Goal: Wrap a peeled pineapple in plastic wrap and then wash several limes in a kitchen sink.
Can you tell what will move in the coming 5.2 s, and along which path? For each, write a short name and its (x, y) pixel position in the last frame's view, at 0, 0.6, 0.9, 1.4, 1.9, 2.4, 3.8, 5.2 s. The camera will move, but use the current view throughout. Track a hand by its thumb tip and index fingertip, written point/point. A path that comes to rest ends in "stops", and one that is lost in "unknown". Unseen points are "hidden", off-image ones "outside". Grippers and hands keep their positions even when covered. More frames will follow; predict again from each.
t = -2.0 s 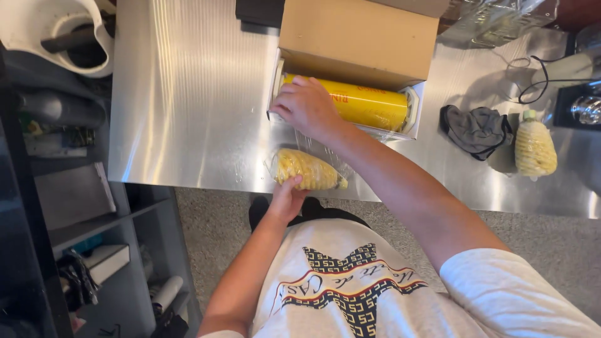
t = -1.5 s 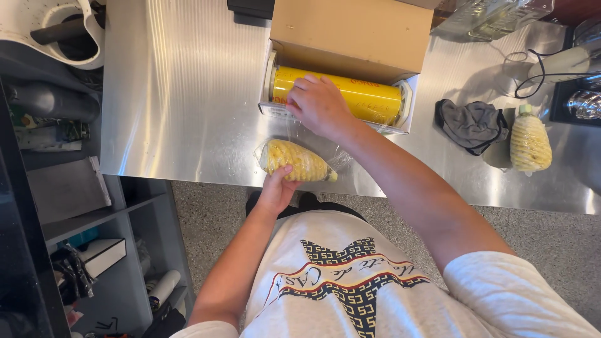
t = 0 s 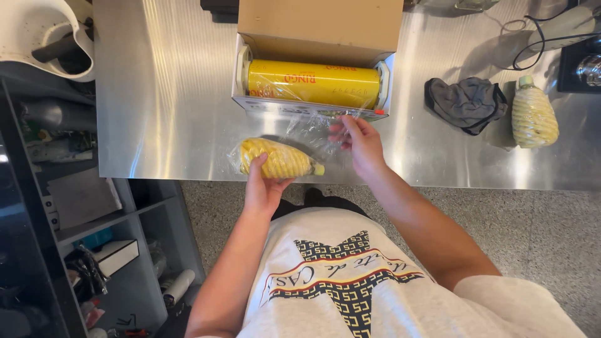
peeled pineapple in plastic wrap: (277, 160) (277, 160) (289, 185) (351, 248) outside outside outside outside
left hand: (263, 158)/(271, 151) (254, 153)/(275, 141) (260, 167)/(292, 158) (341, 238)/(353, 215) outside/(510, 317) outside outside outside
right hand: (347, 121)/(338, 120) (306, 223)/(295, 198) (297, 252)/(296, 216) (363, 315)/(423, 268) (443, 334)/outside outside outside/(599, 195) outside

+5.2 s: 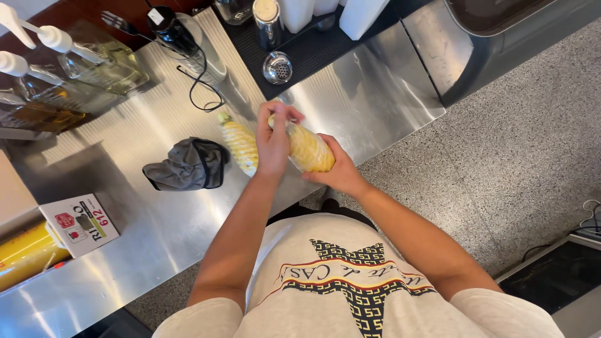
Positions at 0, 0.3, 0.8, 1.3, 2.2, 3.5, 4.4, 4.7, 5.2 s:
peeled pineapple in plastic wrap: (305, 147) (292, 129) (268, 127) (280, 132) (280, 132) (280, 132) (280, 132) hidden hidden
left hand: (285, 107)/(290, 113) (249, 134)/(211, 133) (256, 139)/(225, 133) (312, 171)/(296, 131) (558, 150)/(550, 139) (524, 172)/(507, 186) (496, 97)/(484, 100) outside outside
right hand: (304, 177)/(313, 137) (288, 155)/(310, 129) (269, 144)/(287, 120) (357, 173)/(364, 159) (572, 164)/(559, 165) outside outside outside outside

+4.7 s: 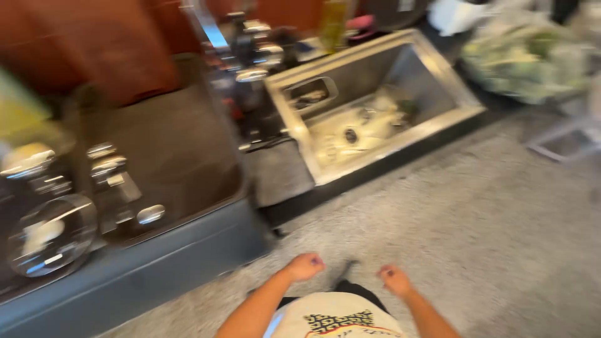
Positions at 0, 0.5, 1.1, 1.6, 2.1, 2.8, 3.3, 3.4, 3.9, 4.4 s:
green lime: hidden hidden hidden hidden (588, 11) (462, 68) (400, 88) (394, 90) (410, 63) (396, 57)
left hand: (322, 267)/(316, 265) (436, 170)/(435, 169) (534, 83)/(530, 79) (573, 51)/(572, 46) (568, 19)/(562, 19) (460, 61)/(455, 59) (389, 76)/(401, 80) (380, 80)/(396, 85) (380, 40)/(370, 32) (375, 53)/(365, 65)
right hand: (380, 270)/(379, 270) (483, 204)/(482, 202) (588, 55)/(594, 47) (544, 62)/(542, 34) (585, 30)/outside (477, 72)/(473, 68) (437, 88)/(438, 89) (434, 97)/(428, 79) (415, 50)/(403, 69) (397, 45)/(390, 58)

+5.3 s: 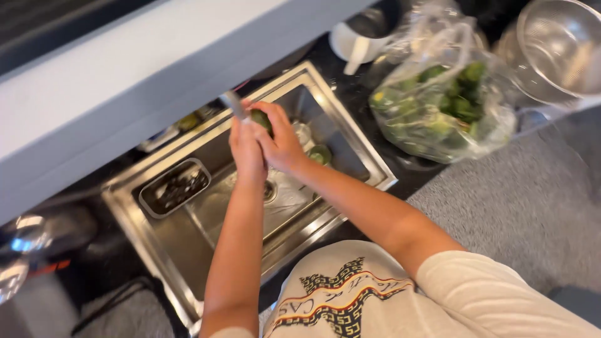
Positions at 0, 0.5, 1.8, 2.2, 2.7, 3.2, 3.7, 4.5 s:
green lime: (260, 123) (240, 136) (228, 148) (219, 150) (269, 149) (390, 119) outside outside
left hand: (242, 121)/(237, 102) (251, 121)/(258, 118) (256, 134)/(250, 128) (232, 112)/(252, 106) (246, 130)/(266, 129) (277, 154)/(265, 165) (291, 163)/(286, 170) (278, 161)/(278, 165)
right hand: (257, 125)/(260, 110) (262, 108)/(252, 117) (264, 111)/(251, 126) (253, 151)/(236, 116) (277, 160)/(275, 116) (346, 144)/(347, 119) (546, 45)/(573, 12) (562, 28)/outside

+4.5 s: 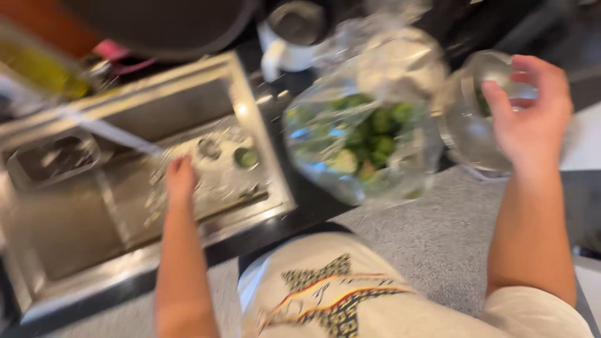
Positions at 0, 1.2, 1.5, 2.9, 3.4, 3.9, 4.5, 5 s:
steel mesh colander: (507, 108) (557, 113) (506, 111) (494, 112) (495, 103) (498, 113) stops
left hand: (187, 156)/(190, 159) (390, 143)/(387, 140) (428, 158)/(423, 153) (407, 155)/(404, 156) (389, 155)/(387, 154) (357, 153)/(359, 149) (263, 161)/(264, 160) (131, 112)/(139, 130)
right hand: (481, 90)/(512, 62) (557, 171)/(555, 167) (528, 168)/(524, 162) (549, 152)/(542, 149) (531, 153)/(522, 154) (584, 159)/(584, 154) (354, 176)/(361, 153) (342, 178)/(373, 148)

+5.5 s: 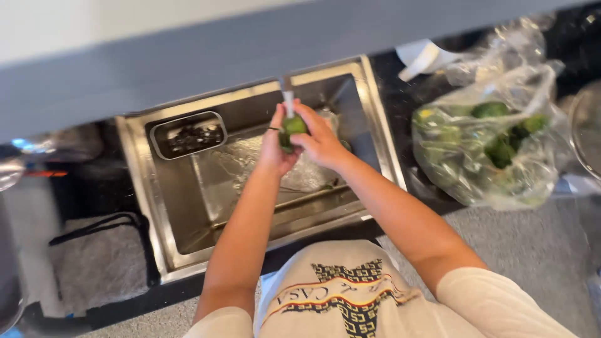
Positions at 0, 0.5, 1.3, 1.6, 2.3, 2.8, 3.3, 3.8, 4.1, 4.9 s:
green lime: (293, 131) (290, 123) (290, 133) (289, 137) (284, 138) (280, 138) (303, 131) (291, 136) (302, 121) (343, 119)
left hand: (277, 107)/(295, 104) (284, 109)/(282, 105) (272, 119)/(289, 116) (272, 122)/(289, 119) (283, 122)/(286, 121) (274, 120)/(291, 121) (286, 115)/(298, 109) (281, 109)/(290, 104) (290, 109)/(301, 106) (289, 107)/(295, 108)
right hand: (293, 143)/(290, 105) (309, 103)/(310, 101) (304, 133)/(303, 120) (303, 129)/(305, 124) (297, 130)/(301, 123) (320, 118)/(318, 126) (289, 137)/(293, 111) (295, 121)/(293, 124) (308, 106)/(302, 105) (329, 136)/(348, 99)

